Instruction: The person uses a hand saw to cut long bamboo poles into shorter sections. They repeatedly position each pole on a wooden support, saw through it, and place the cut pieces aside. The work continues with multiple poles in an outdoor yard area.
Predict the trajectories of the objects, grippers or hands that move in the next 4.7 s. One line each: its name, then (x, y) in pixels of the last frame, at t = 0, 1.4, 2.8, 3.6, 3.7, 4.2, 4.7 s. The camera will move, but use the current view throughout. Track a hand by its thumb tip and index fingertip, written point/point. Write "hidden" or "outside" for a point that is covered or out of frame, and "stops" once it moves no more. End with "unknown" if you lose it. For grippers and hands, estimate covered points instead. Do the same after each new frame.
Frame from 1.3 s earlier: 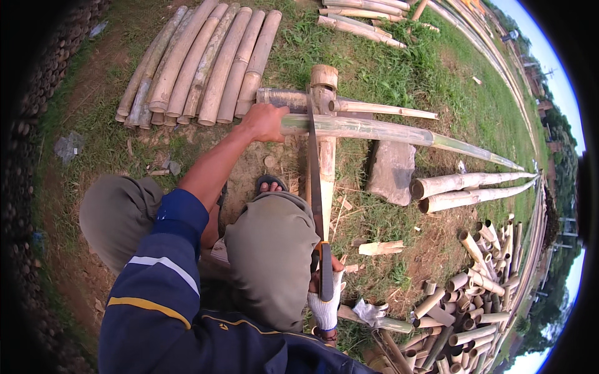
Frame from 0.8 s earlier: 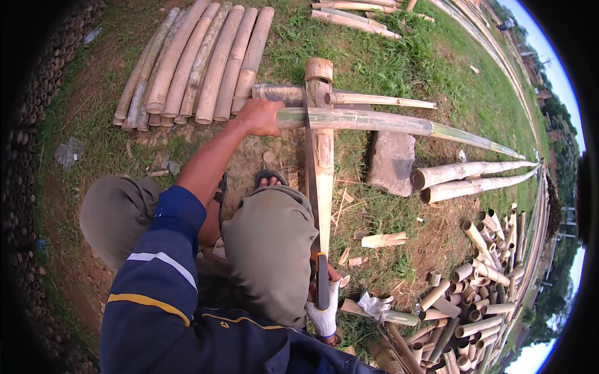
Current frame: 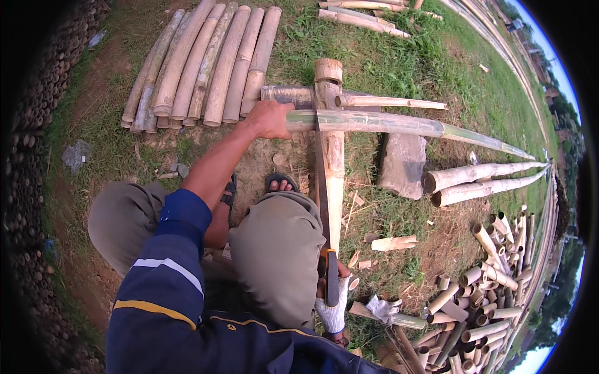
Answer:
hand saw with yellow and black handle: (324, 208) (324, 208) (320, 210) (315, 174) (316, 135) (314, 208) (314, 168)
right hand: (318, 275)/(332, 252) (319, 269)/(332, 246) (312, 267)/(326, 245) (310, 232)/(325, 207) (310, 193)/(325, 167) (305, 268)/(322, 243) (300, 225)/(318, 205)

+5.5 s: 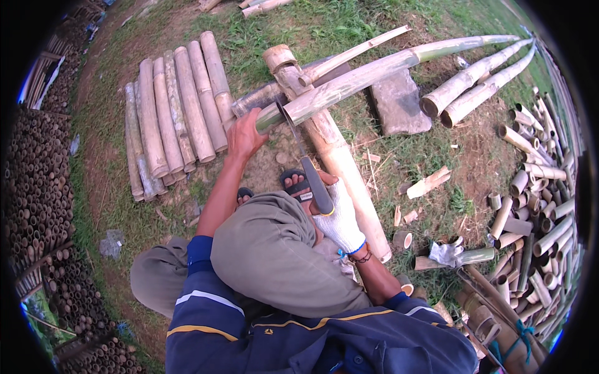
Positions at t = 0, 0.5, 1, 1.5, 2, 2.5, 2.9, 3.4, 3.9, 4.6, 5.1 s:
hand saw with yellow and black handle: (299, 143) (315, 161) (290, 130) (284, 147) (285, 158) (290, 157) (330, 132) (351, 129) (314, 142) (308, 159) (309, 159)
long bamboo pole: (376, 71) (380, 69) (386, 66) (386, 66) (386, 66) (386, 66) (388, 68) (382, 61) (378, 69) stops
short green bamboo piece: (267, 119) (269, 122) (256, 133) (216, 156) (372, 50) hidden hidden hidden hidden hidden hidden
left hand: (265, 132)/(261, 111) (267, 136)/(263, 113) (259, 146)/(247, 126) (225, 143)/(219, 150) (294, 86)/(284, 48) (223, 109)/(216, 105) (288, 111)/(277, 106) (295, 120)/(281, 97) (288, 128)/(272, 107) (279, 121)/(277, 122) (278, 118)/(281, 117)
right hand: (309, 198)/(317, 172) (329, 229)/(336, 204) (303, 181)/(308, 155) (303, 212)/(306, 188) (302, 203)/(296, 189) (307, 211)/(311, 184) (347, 223)/(360, 198) (362, 221)/(374, 204) (332, 224)/(346, 196) (327, 215)/(330, 196) (326, 217)/(331, 194)

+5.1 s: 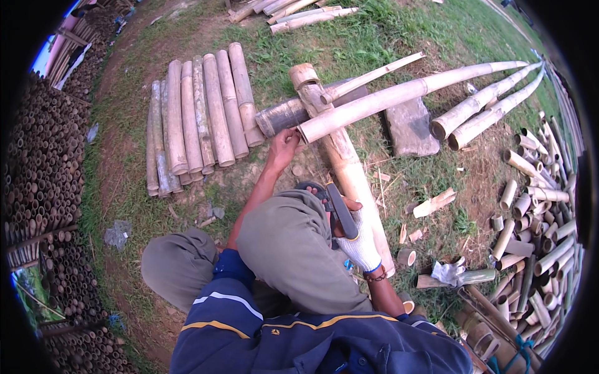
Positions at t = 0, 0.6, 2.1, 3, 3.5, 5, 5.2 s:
hand saw with yellow and black handle: (324, 172) (324, 177) (334, 157) (387, 154) (363, 155) (425, 185) (425, 185)
long bamboo pole: (393, 95) (390, 98) (393, 95) (410, 93) (410, 93) (383, 99) (382, 93)
left hand: (297, 132)/(300, 132) (297, 135)/(300, 135) (309, 127)/(303, 126) (280, 17)/(275, 19) (320, 63)/(312, 53) (304, 126)/(304, 105) (328, 104)/(325, 90)
right hand: (335, 228)/(342, 206) (333, 219)/(340, 200) (356, 218)/(352, 208) (385, 231)/(402, 214) (371, 235)/(387, 220) (354, 198)/(370, 189) (351, 198)/(367, 188)

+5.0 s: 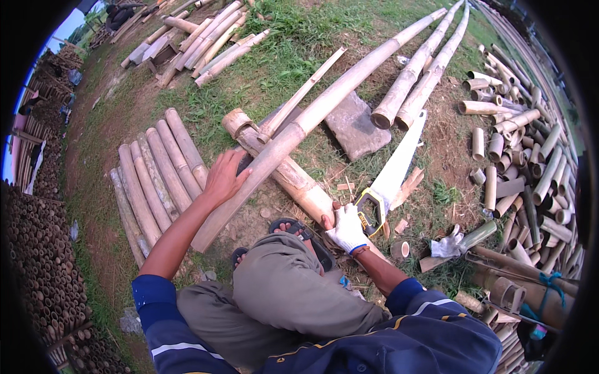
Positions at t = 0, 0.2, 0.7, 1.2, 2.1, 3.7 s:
long bamboo pole: (311, 117) (310, 110) (310, 110) (310, 110) (303, 123) (353, 81)
thin split bamboo stick: (301, 93) (295, 89) (273, 117) (238, 157) (252, 172) (215, 202)
left hand: (250, 173)/(243, 153) (265, 142)/(258, 128) (255, 159)/(245, 148) (199, 220)/(191, 216) (199, 244)/(190, 236) (199, 254)/(184, 228)
right hand: (325, 218)/(337, 204) (322, 219)/(334, 204) (323, 217)/(334, 203) (343, 204)/(341, 200) (325, 218)/(336, 202) (318, 221)/(330, 210)

